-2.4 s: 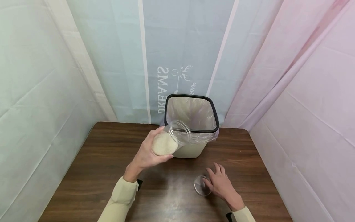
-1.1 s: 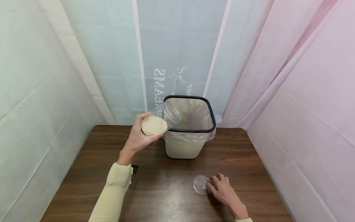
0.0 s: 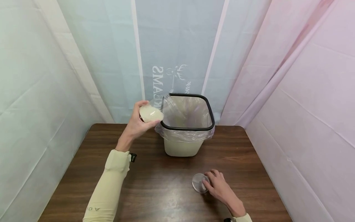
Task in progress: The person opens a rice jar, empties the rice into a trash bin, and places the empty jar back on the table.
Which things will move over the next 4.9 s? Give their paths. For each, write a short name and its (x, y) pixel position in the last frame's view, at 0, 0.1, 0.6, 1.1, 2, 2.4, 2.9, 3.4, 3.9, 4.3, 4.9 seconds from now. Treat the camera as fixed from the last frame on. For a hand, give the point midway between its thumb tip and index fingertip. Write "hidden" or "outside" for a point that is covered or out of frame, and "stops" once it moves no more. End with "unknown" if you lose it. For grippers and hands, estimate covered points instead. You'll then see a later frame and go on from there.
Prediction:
clear plastic jar: (157, 110) (157, 108) (158, 105) (160, 106) (161, 105) (161, 106) (162, 105) (162, 104) (165, 105) stops
left hand: (154, 113) (154, 111) (155, 107) (156, 107) (156, 106) (157, 107) (157, 106) (159, 105) (161, 104) (162, 104) (164, 105)

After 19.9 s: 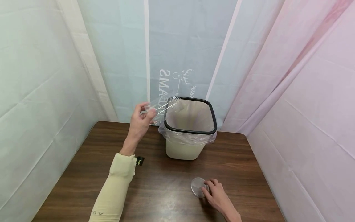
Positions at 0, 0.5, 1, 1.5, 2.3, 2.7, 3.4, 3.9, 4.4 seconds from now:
clear plastic jar: (161, 107) (169, 105) (168, 109) (154, 109) (150, 133) (149, 151) (158, 176) (158, 180) (160, 178)
left hand: (153, 106) (163, 100) (161, 106) (149, 116) (151, 142) (151, 160) (157, 182) stops

